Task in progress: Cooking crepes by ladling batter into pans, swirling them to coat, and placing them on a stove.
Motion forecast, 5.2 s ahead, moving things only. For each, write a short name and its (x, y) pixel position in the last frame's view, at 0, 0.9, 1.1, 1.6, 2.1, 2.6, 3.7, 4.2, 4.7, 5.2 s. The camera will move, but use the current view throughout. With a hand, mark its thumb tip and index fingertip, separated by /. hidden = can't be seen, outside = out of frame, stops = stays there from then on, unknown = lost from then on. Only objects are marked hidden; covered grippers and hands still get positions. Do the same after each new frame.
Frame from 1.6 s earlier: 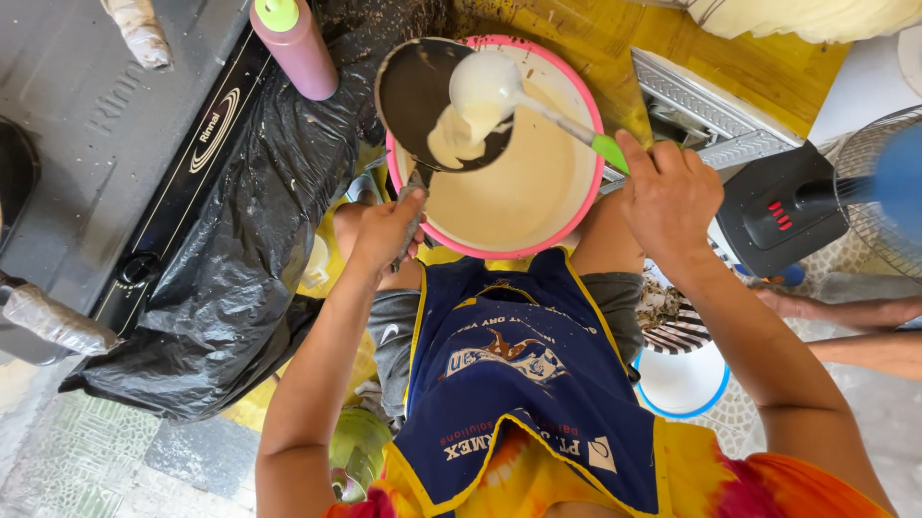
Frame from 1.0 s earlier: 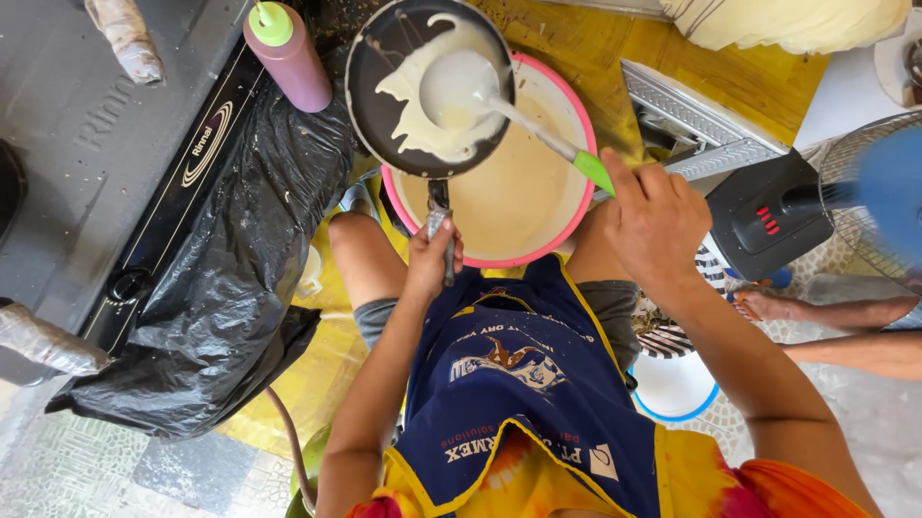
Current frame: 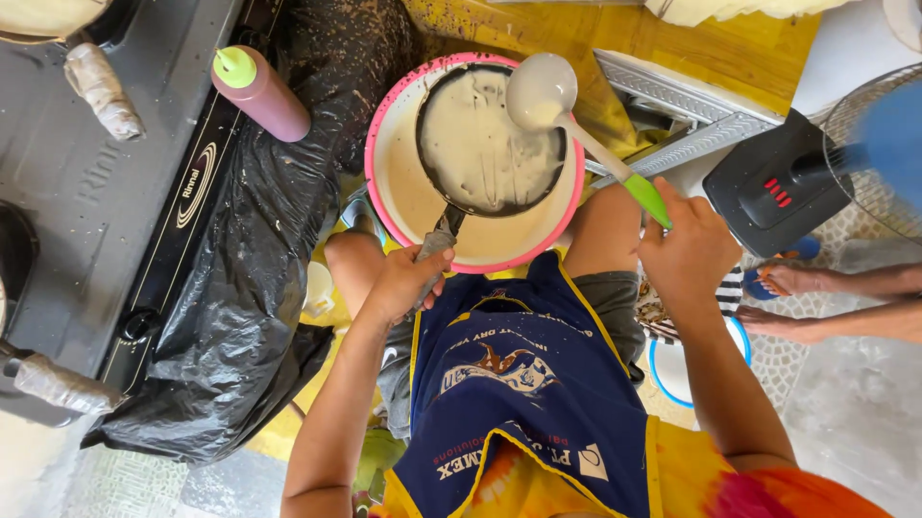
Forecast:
small black frying pan with wrapped handle: (490, 140) (520, 145) (497, 148) (457, 146) (463, 167) (447, 138) outside (125, 131) stops
small black frying pan with wrapped handle: (50, 14) (50, 14) (50, 14) (50, 14) (50, 14) (50, 14) outside outside outside outside
ladle with green handle: (579, 132) (526, 114) (543, 113) (573, 108) (542, 219) (539, 239) (563, 243) stops
left hand: (454, 252)/(447, 269) (468, 260)/(465, 280) (458, 255)/(457, 275) (430, 256)/(414, 266) (396, 250)/(384, 261) (421, 253)/(401, 252) (108, 69)/(147, 93) (166, 200)/(238, 247) unknown
right hand: (653, 213)/(658, 181) (600, 189)/(609, 158) (608, 190)/(616, 162) (620, 184)/(632, 156) (564, 256)/(557, 238) (507, 248)/(508, 233) outside outside outside (426, 57)/(401, 108)

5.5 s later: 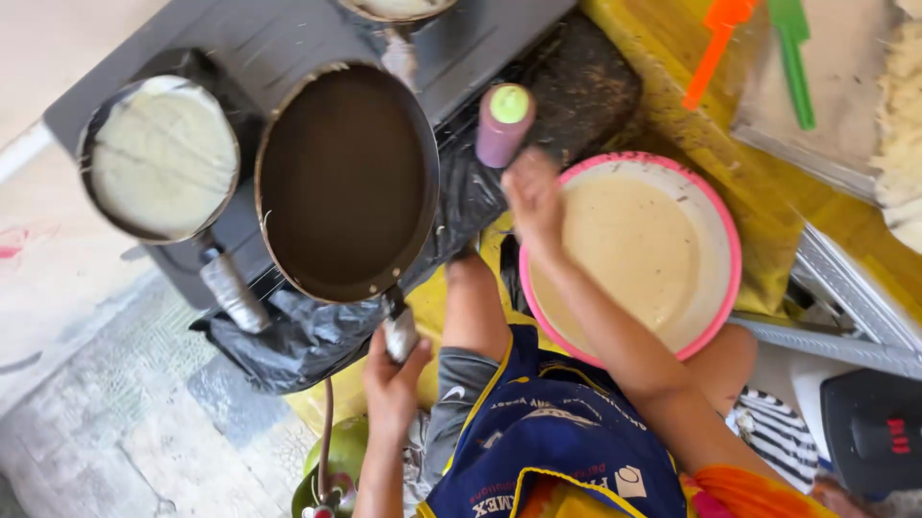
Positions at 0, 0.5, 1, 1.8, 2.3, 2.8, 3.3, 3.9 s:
small black frying pan with wrapped handle: (347, 181) (519, 245) (630, 278) (262, 214) (576, 260) (600, 247) (595, 226) (586, 208)
ladle with green handle: (668, 373) (668, 373) (668, 373) (667, 355) (667, 344) (741, 326) (668, 270) (663, 260)
squeeze bottle of chocolate sauce with green cap: (504, 125) (621, 250) (715, 342) (463, 138) stops
left hand: (431, 340)/(412, 326) (483, 355)/(477, 364) (563, 360)/(550, 369) (387, 386)/(384, 393) (517, 348)/(489, 351) (520, 310)/(491, 304) (532, 282)/(518, 303) (550, 325)/(552, 339)
right hand: (497, 205)/(523, 166) (587, 260)/(626, 197) (668, 360)/(705, 315) (444, 173)/(484, 117) (693, 339)/(700, 356) (824, 386)/(834, 380) (764, 364)/(759, 334) (773, 369)/(760, 340)

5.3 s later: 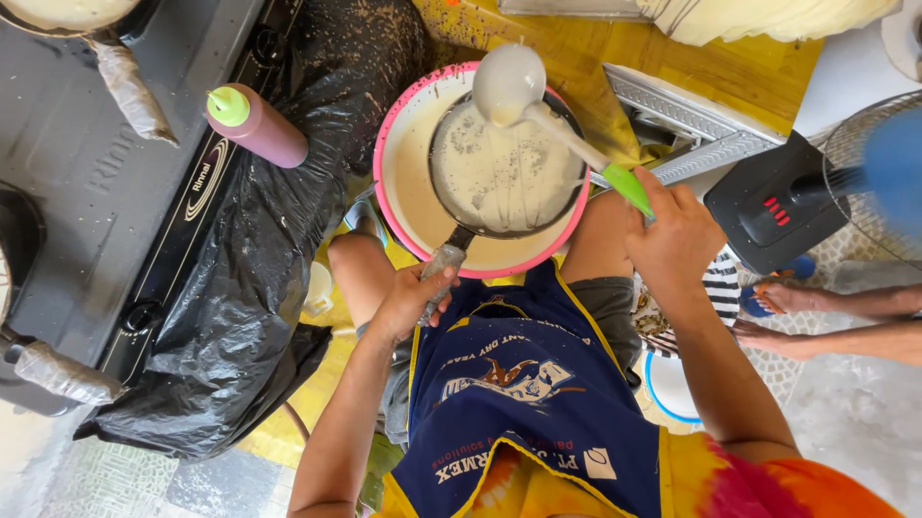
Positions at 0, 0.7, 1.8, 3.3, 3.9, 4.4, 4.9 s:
small black frying pan with wrapped handle: (507, 163) (471, 183) (356, 142) outside stops
small black frying pan with wrapped handle: (60, 374) (60, 374) outside hidden outside (37, 320) (209, 251)
ladle with green handle: (555, 127) (545, 227) hidden (577, 249) stops
squeeze bottle of chocolate sauce with green cap: (256, 125) (256, 125) (256, 125) (256, 125) (256, 125) (256, 125) (322, 92)
left hand: (454, 268)/(453, 283) (400, 266)/(386, 258) (353, 315)/(357, 313) unknown
right hand: (635, 201)/(643, 173) (581, 248)/(579, 244) outside/(21, 385) outside (419, 105)/(398, 133) (266, 281)/(286, 275) (307, 106)/(330, 64)

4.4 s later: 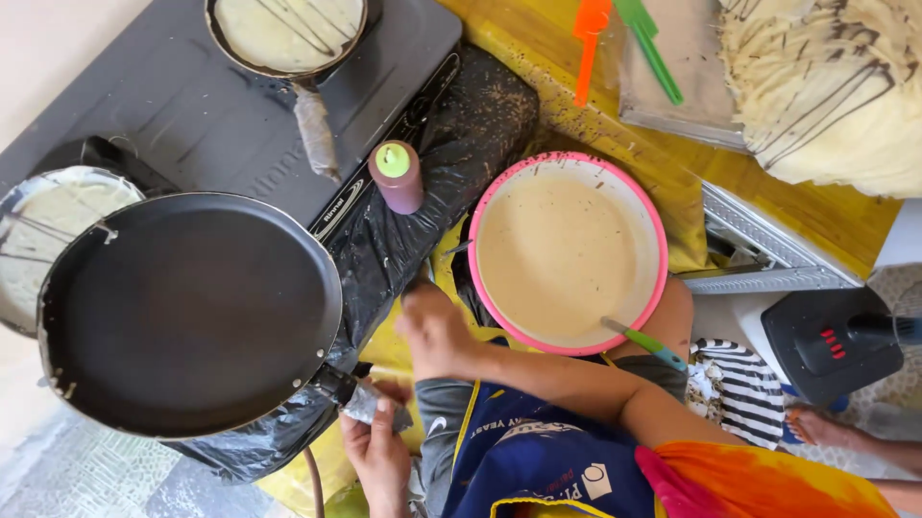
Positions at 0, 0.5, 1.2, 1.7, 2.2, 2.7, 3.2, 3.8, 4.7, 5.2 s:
small black frying pan with wrapped handle: (190, 314) (327, 279) (584, 277) (458, 235) (384, 270) (537, 257) (543, 235) (530, 225) (607, 270) (633, 260)
ladle with green handle: (643, 341) (643, 341) (643, 341) (643, 341) (642, 310) (641, 278) (643, 279) (618, 213) (633, 256) (659, 237)
squeeze bottle of chocolate sauce with green cap: (396, 176) (457, 155) (664, 326) (583, 204) (397, 177) stops
left hand: (384, 404)/(371, 386) (407, 407)/(402, 416) (554, 371)/(534, 382) (467, 379)/(457, 387) (438, 429)/(422, 437) (494, 341)/(469, 351) (492, 307)/(471, 322) (484, 307)/(493, 328) (557, 330)/(539, 342) (557, 344)/(545, 354)
right hand: (397, 319)/(409, 316) (446, 165)/(473, 134) (640, 344)/(665, 311) (556, 214)/(584, 172) (476, 257)/(492, 213) (693, 297)/(690, 299) (731, 322)/(724, 303) (704, 281)/(697, 254) (695, 325)/(697, 296) (712, 314)/(724, 289)

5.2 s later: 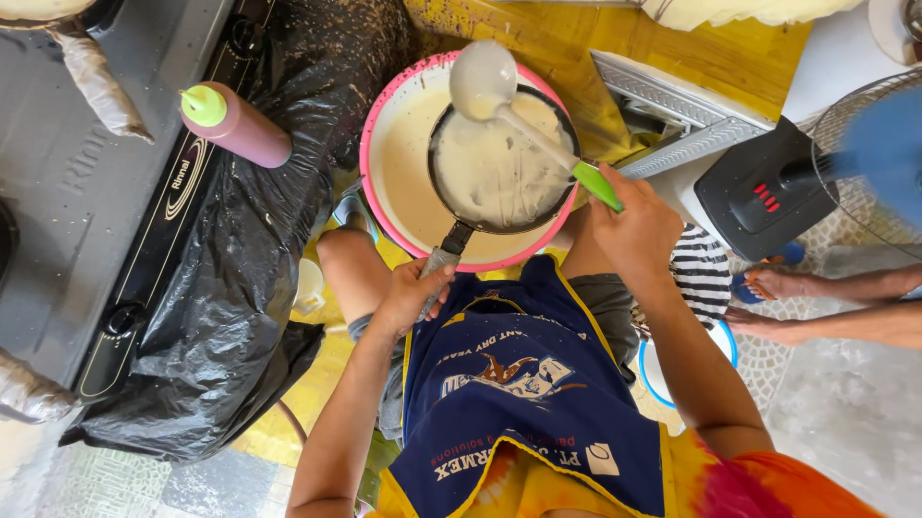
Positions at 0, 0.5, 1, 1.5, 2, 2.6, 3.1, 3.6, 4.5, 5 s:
small black frying pan with wrapped handle: (43, 11) (43, 11) (43, 11) (43, 11) outside outside outside outside (64, 279) (316, 232)
small black frying pan with wrapped handle: (503, 158) (478, 159) (455, 171) (464, 154) (420, 131) outside (107, 117) stops
ladle with green handle: (530, 127) (543, 210) (535, 233) (560, 245) stops
squeeze bottle of chocolate sauce with green cap: (236, 124) (236, 124) (236, 124) (236, 124) (236, 124) (236, 124) (236, 124) (236, 124) (236, 124) (377, 147)
left hand: (453, 264)/(448, 277) (392, 259)/(380, 254) (394, 263)/(394, 266) (415, 265)/(413, 271) (409, 259)/(400, 269) (77, 56)/(116, 76) (106, 146)/(126, 190) unknown
right hand: (598, 197)/(604, 168) (587, 235)/(592, 232) (558, 252)/(555, 236) (349, 256)/(327, 218) (74, 52)/(80, 74) outside outside outside (282, 187)/(295, 153) (348, 174)/(366, 98)

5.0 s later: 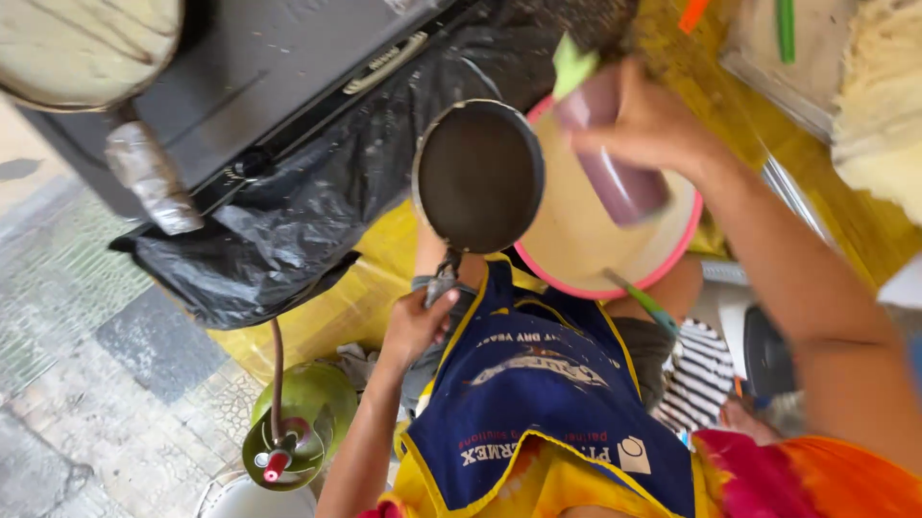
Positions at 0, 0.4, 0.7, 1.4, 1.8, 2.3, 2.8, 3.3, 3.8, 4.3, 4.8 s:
small black frying pan with wrapped handle: (478, 176) (608, 221) (611, 212) (423, 129) (544, 183) (590, 184) (605, 163) (582, 147) (659, 168) (668, 206) (650, 198)
ladle with green handle: (641, 299) (641, 299) (641, 299) (632, 286) (626, 279) (729, 247) (682, 206) (705, 158) (697, 201) (754, 209) (754, 202)
squeeze bottle of chocolate sauce with green cap: (608, 137) (682, 263) (707, 293) (491, 11) (479, 32) stops
left hand: (455, 293)/(446, 313) (543, 298)/(528, 313) (544, 296)/(526, 312) (435, 317)/(417, 332) (488, 287)/(462, 299) (507, 250)/(477, 251) (524, 218)/(511, 240) (513, 234)/(515, 257) (577, 229)/(566, 253) (571, 269)/(552, 280) (559, 262)/(541, 267)
right hand: (559, 143)/(609, 84) (638, 275)/(667, 227) (656, 285)/(689, 253) (481, 45)/(499, 15) (642, 285)/(649, 280) (781, 282)/(779, 282) (732, 281)/(732, 249) (743, 249)/(747, 214) (726, 286)/(732, 257) (741, 300)/(759, 277) (740, 291)/(759, 273)

